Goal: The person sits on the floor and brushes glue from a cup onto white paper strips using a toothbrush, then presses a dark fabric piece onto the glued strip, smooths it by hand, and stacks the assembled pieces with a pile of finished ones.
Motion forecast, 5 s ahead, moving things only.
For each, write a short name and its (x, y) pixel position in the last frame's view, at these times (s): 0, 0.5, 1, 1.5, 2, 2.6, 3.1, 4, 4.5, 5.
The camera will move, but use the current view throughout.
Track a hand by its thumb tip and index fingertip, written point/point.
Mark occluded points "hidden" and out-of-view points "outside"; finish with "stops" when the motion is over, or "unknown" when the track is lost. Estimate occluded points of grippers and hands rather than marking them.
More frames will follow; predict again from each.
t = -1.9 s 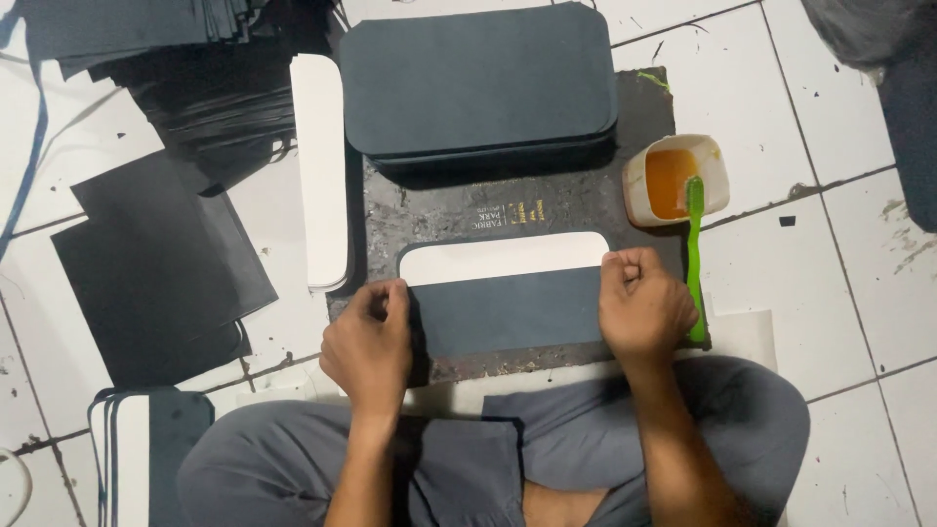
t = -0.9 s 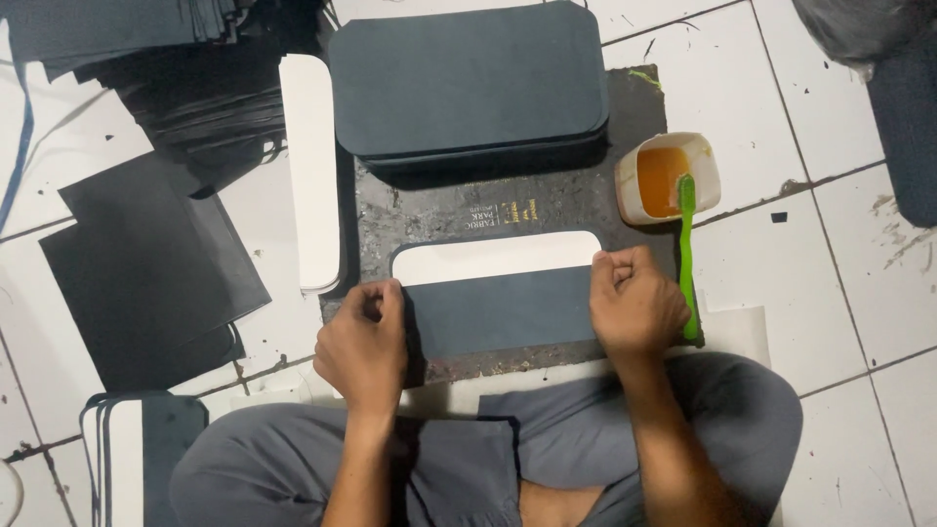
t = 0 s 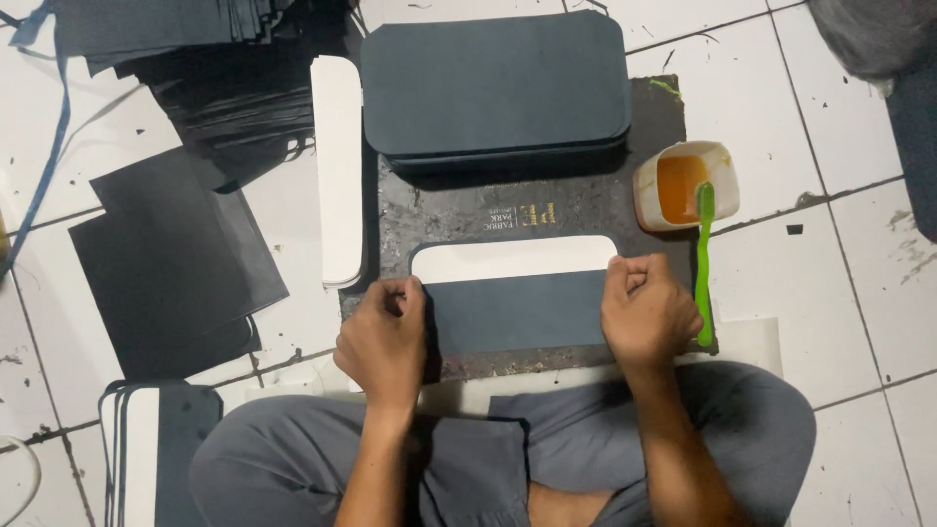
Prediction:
left hand: (410, 282)/(407, 298) (413, 282)/(410, 297) (414, 283)/(409, 299) (419, 281)/(410, 300) (416, 282)/(410, 280) (508, 300)/(495, 247) (506, 298)/(464, 240) (508, 299)/(451, 242) (509, 297)/(439, 243) (457, 294)/(422, 263)
right hand: (621, 263)/(629, 277) (622, 263)/(631, 277) (622, 262)/(629, 277) (624, 262)/(631, 279) (632, 263)/(637, 275) (516, 298)/(514, 245) (581, 277)/(592, 229) (518, 287)/(515, 237) (585, 274)/(614, 227) (596, 268)/(642, 233)

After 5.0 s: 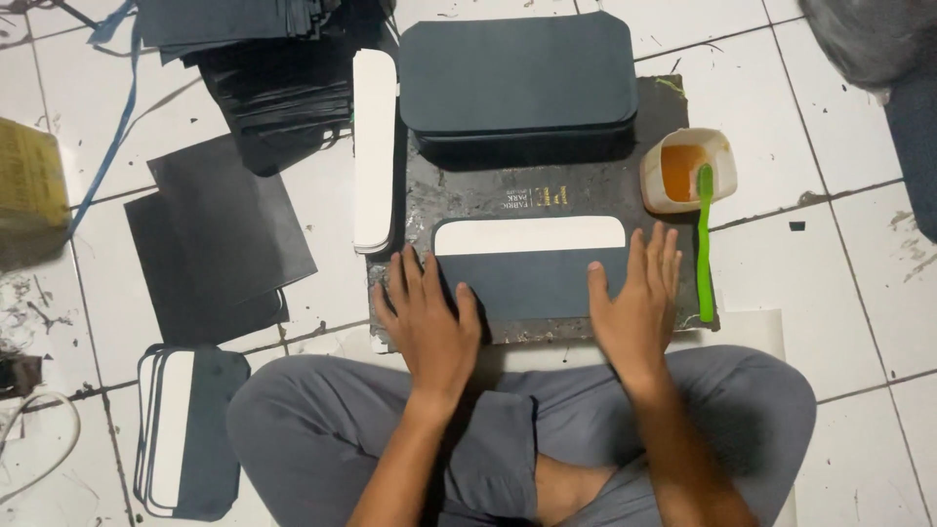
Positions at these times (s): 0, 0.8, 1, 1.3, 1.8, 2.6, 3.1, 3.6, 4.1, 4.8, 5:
dark fabric piece with white paper strip: (530, 268) (529, 278) (531, 277) (533, 276) (529, 276) (534, 270) (536, 271) (541, 273) (537, 271) (482, 289) (316, 331)
left hand: (463, 285)/(432, 255) (421, 261)/(420, 248) (422, 260)/(421, 248) (430, 256)/(428, 245) (429, 255)/(432, 253) (433, 262)/(441, 256) (437, 259)/(446, 256) (442, 260)/(448, 262) (447, 262)/(442, 248) (397, 289)/(410, 283) (249, 353)/(275, 341)
right hand: (595, 264)/(638, 232) (630, 258)/(649, 238) (634, 257)/(644, 236) (628, 258)/(636, 233) (624, 255)/(625, 245) (633, 251)/(626, 250) (648, 252)/(635, 258) (645, 251)/(637, 251) (644, 248)/(641, 251) (632, 253)/(618, 261) (506, 236)/(495, 229)

